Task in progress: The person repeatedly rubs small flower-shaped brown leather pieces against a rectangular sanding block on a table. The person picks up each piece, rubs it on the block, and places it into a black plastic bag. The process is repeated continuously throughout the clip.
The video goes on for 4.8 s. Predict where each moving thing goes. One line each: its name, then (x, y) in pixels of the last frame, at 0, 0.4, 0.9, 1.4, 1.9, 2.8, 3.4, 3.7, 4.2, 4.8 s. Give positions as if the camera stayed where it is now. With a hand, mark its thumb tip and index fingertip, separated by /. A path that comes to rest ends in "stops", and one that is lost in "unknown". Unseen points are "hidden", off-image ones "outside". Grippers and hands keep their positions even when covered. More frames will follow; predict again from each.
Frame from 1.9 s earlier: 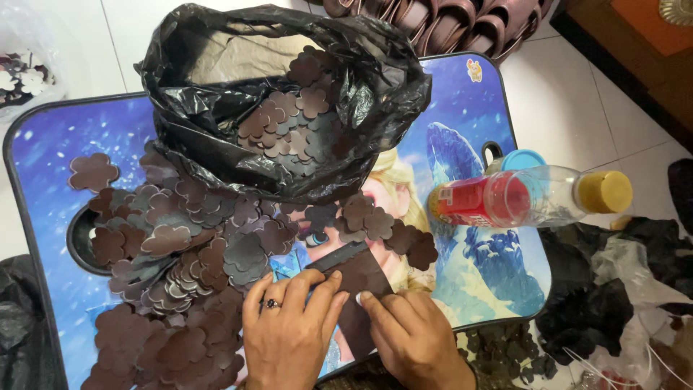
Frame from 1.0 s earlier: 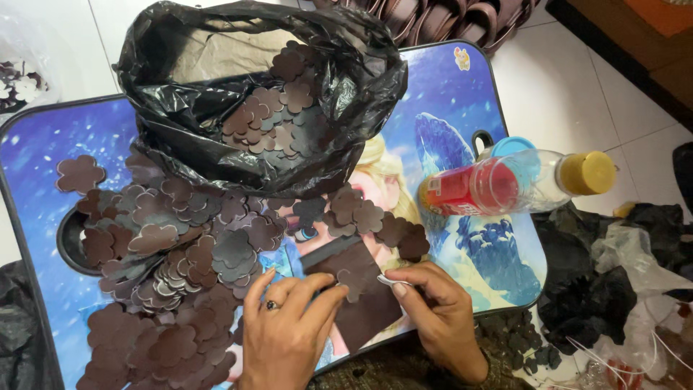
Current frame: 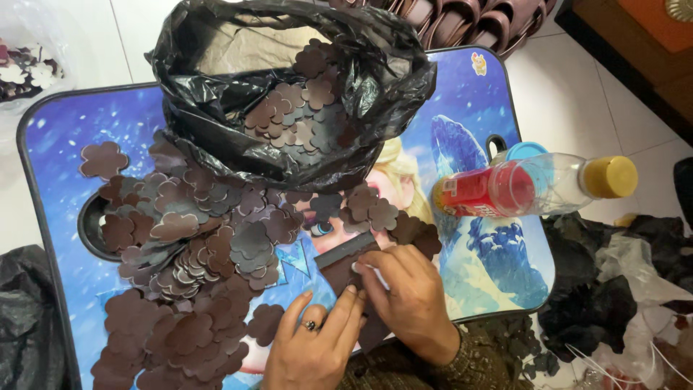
small white cloth wad: (358, 268) (371, 265) (384, 292) (382, 294) (378, 290) (372, 283) (366, 295) (366, 282) (368, 284) hidden
left hand: (356, 320)/(355, 292) (364, 323)/(359, 292) (358, 319)/(358, 290) (357, 313)/(357, 291) (348, 289)/(345, 265) (346, 289)/(348, 264) (344, 288)/(348, 264) (347, 287)/(338, 261) (346, 288)/(338, 273) (346, 288)/(336, 274)
right hand: (361, 267)/(365, 262) (374, 267)/(378, 260) (389, 300)/(389, 287) (392, 301)/(389, 289) (379, 287)/(381, 279) (372, 298)/(371, 281) (376, 311)/(369, 293) (374, 296)/(370, 282) (373, 294)/(374, 282) (358, 259)/(362, 249)

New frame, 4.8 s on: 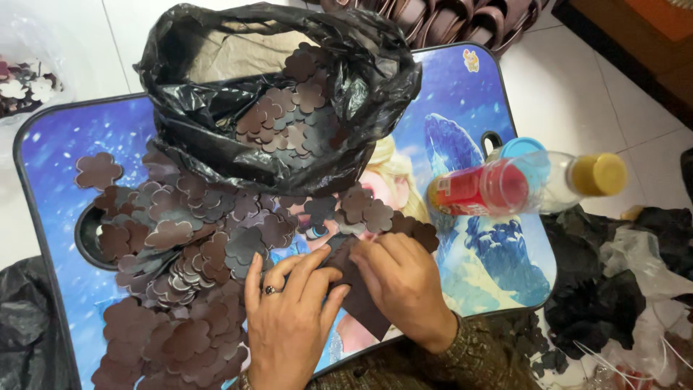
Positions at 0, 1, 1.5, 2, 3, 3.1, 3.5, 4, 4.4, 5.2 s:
plastic bottle with red label and yellow cap: (523, 184) (523, 184) (523, 184) (523, 184) (516, 215) (499, 220) (515, 205) (518, 174) stops
rectangular dark brown pad: (355, 287) (369, 289) (358, 286) (358, 286) (358, 285) (356, 285) (361, 289) (378, 287) (367, 286) (359, 285)
small white cloth wad: hidden (375, 305) (475, 266) (641, 203) (648, 209) (648, 209) (650, 211) (627, 200) (359, 267) (362, 273)
brown leather flower piece: hidden hidden hidden hidden (327, 279) (325, 278) (330, 281) (353, 272) stops
left hand: (343, 290)/(333, 276) (369, 267)/(362, 257) (250, 243)/(241, 218) (266, 243)/(248, 212) (329, 297)/(317, 264) (324, 293)/(311, 262) (329, 297)/(316, 267) (349, 293)/(339, 262) (350, 293)/(343, 273) (350, 297)/(347, 287)
right hand: (355, 260)/(358, 250) (381, 312)/(380, 303) (568, 268)/(578, 250) (647, 224)/(665, 215) (636, 195)/(624, 178) (609, 198)/(583, 184) (635, 203)/(641, 189) (588, 206)/(612, 184) (372, 277)/(361, 255) (365, 276)/(354, 254)

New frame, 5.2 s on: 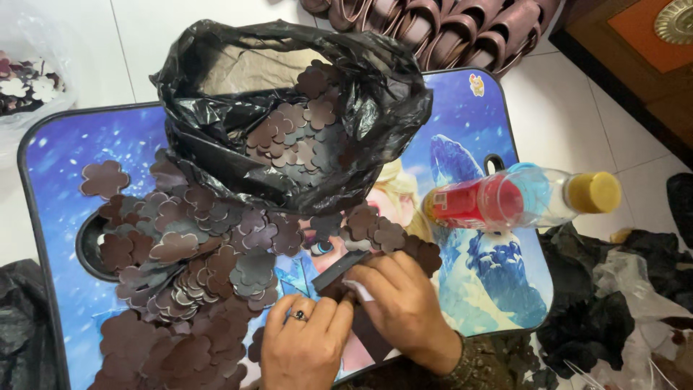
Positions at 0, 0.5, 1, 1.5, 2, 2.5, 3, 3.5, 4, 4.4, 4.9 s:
rectangular dark brown pad: (357, 303) (359, 304) (362, 303) (363, 304) (366, 306) (371, 296) (374, 292) (378, 282) stops
small white cloth wad: (360, 289) (363, 288) (372, 290) (382, 299) (377, 290) (380, 323) (387, 291) (355, 298) (354, 287) (349, 286) (363, 282)
brown leather flower piece: (346, 292) (349, 291) (353, 291) (357, 289) (365, 282) (374, 282) (363, 275) stops
left hand: (346, 313)/(343, 303) (345, 307)/(345, 299) (354, 307)/(347, 294) (353, 307)/(346, 296) (352, 308)/(357, 273) (357, 304)/(350, 272) (333, 292)/(342, 265) (337, 277)/(349, 255) stops
right hand: (362, 292)/(352, 271) (366, 294)/(361, 273) (374, 294)/(371, 278) (379, 303)/(381, 291) (380, 296)/(376, 279) (376, 322)/(377, 308) (381, 291)/(382, 276) (365, 316)/(356, 293) (364, 316)/(351, 285) (356, 306)/(344, 281) (368, 307)/(357, 280)

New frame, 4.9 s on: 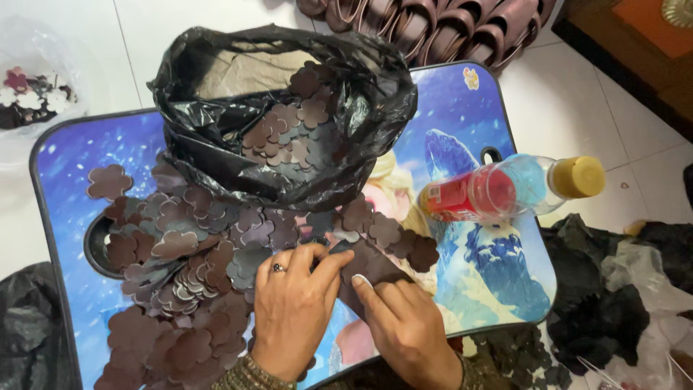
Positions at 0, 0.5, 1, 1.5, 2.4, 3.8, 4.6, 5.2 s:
plastic bottle with red label and yellow cap: (509, 190) (509, 190) (509, 190) (509, 190) (494, 193) (517, 184) (536, 185) (536, 185)
rectangular dark brown pad: (366, 277) (365, 279) (364, 284) (362, 282) (352, 277) (351, 295) (348, 291) (359, 287)
small white cloth wad: (361, 280) (357, 279) (366, 272) (365, 276) (589, 222) (595, 192) (365, 293) (381, 287)
brown leather flower piece: (358, 268) (359, 268) (361, 266) (360, 265) (365, 280) (369, 293) (354, 306) (358, 298)
left hand: (337, 273)/(345, 253) (345, 275)/(346, 254) (349, 276)/(352, 244) (350, 275)/(351, 248) (350, 299)/(354, 290) (350, 330)/(354, 304) (353, 328)/(354, 321) (369, 323)/(365, 301)
right hand: (367, 304)/(354, 278) (366, 298)/(354, 276) (379, 291)/(371, 271) (372, 300)/(363, 278) (555, 191)/(579, 163) (561, 193)/(607, 164) (381, 321)/(365, 290) (397, 305)/(383, 281)

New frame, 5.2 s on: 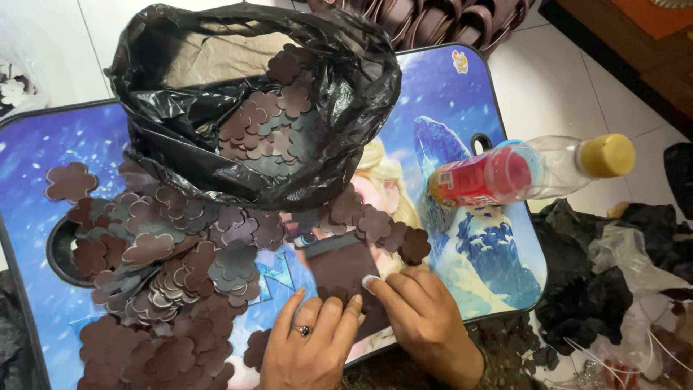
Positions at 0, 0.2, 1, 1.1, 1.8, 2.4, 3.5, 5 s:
rectangular dark brown pad: (346, 282) (347, 281) (346, 280) (347, 280) (347, 280) (333, 273) stops
small white cloth wad: (369, 281) (369, 281) (373, 303) (374, 293) (374, 312) (377, 301) (352, 306) (364, 279)
brown leather flower piece: (345, 292) (346, 292) (362, 295) (363, 295) (362, 297) (359, 298) (342, 302) (348, 290)
left hand: (358, 318)/(353, 296) (361, 316)/(354, 296) (361, 314)/(353, 298) (358, 317)/(354, 298) (354, 316)/(354, 296) (353, 320)/(350, 292) (333, 293)/(341, 271) (350, 299)/(342, 272)
right hand: (386, 298)/(371, 275) (385, 299)/(373, 278) (386, 317)/(377, 297) (390, 312)/(380, 290) (382, 325)/(373, 304) (383, 308)/(377, 285) (362, 319)/(350, 295) (373, 293)/(364, 272)

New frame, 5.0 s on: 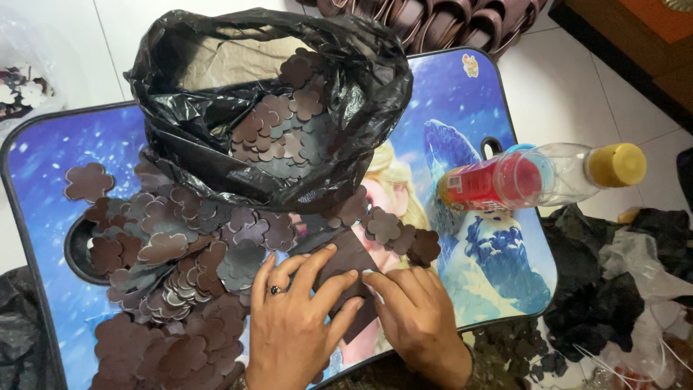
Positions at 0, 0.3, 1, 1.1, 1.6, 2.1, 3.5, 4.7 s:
small white cloth wad: (371, 282) (378, 285) (362, 318) (363, 300) (376, 298) (408, 302) (403, 294) (434, 311)
brown leather flower piece: (355, 292) (355, 290) (350, 292) (349, 291) (351, 281) (353, 280) (363, 218) (354, 208)
left hand: (357, 302)/(350, 275) (358, 304)/(350, 275) (339, 296)/(348, 274) (338, 295)/(349, 275) (350, 294)/(342, 259) (350, 292)/(349, 281) (344, 223)/(346, 210) (263, 242)/(260, 227)
right hand: (380, 297)/(371, 275) (385, 300)/(376, 279) (360, 320)/(353, 300) (364, 314)/(358, 295) (384, 305)/(380, 293) (401, 302)/(399, 290) (398, 296)/(398, 283) (418, 307)/(416, 297)

